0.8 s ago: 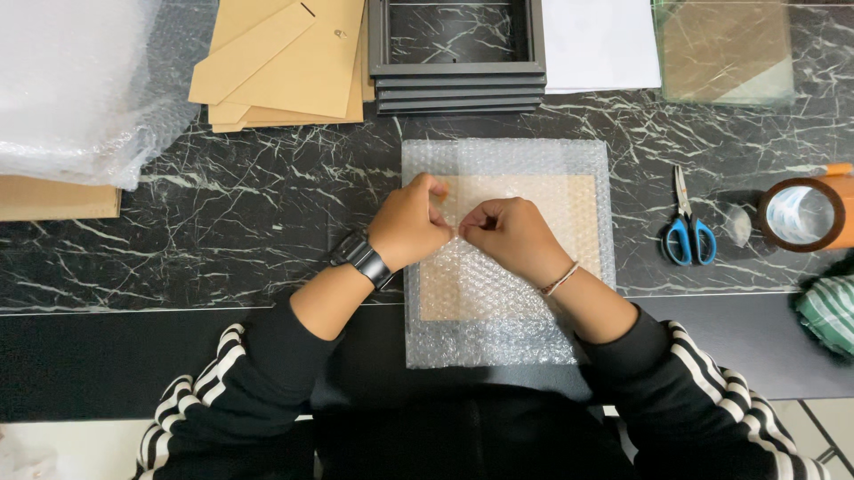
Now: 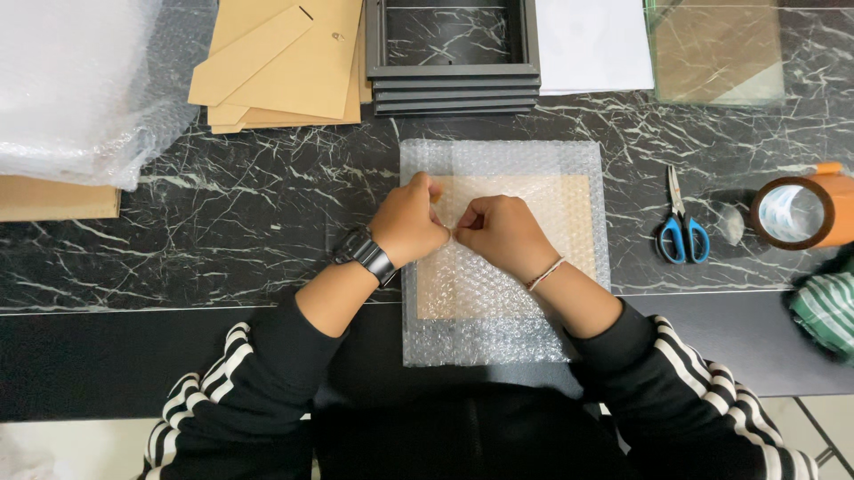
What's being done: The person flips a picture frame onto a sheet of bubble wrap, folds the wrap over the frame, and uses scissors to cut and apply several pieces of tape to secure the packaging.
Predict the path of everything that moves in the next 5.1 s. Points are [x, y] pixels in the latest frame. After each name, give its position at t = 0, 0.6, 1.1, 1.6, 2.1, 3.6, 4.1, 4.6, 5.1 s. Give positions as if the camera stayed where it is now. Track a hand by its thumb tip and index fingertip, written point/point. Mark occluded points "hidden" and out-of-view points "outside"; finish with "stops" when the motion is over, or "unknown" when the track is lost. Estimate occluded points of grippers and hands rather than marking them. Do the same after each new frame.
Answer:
small piece of orange-brown tape: [435, 187] [433, 181] [435, 180] [467, 264] [462, 276] [457, 282] stops
left hand: [444, 232]/[436, 199] [446, 231]/[432, 191] [435, 230]/[431, 186] [462, 288]/[468, 272] [459, 295]/[464, 287] [452, 287]/[453, 281] [448, 282]/[443, 257] [454, 282]/[436, 259] [445, 277]/[438, 258]
right hand: [458, 236]/[462, 231] [463, 235]/[474, 225] [485, 206]/[487, 202] [461, 275]/[460, 261] [466, 285]/[468, 280] [464, 285]/[466, 286] stops

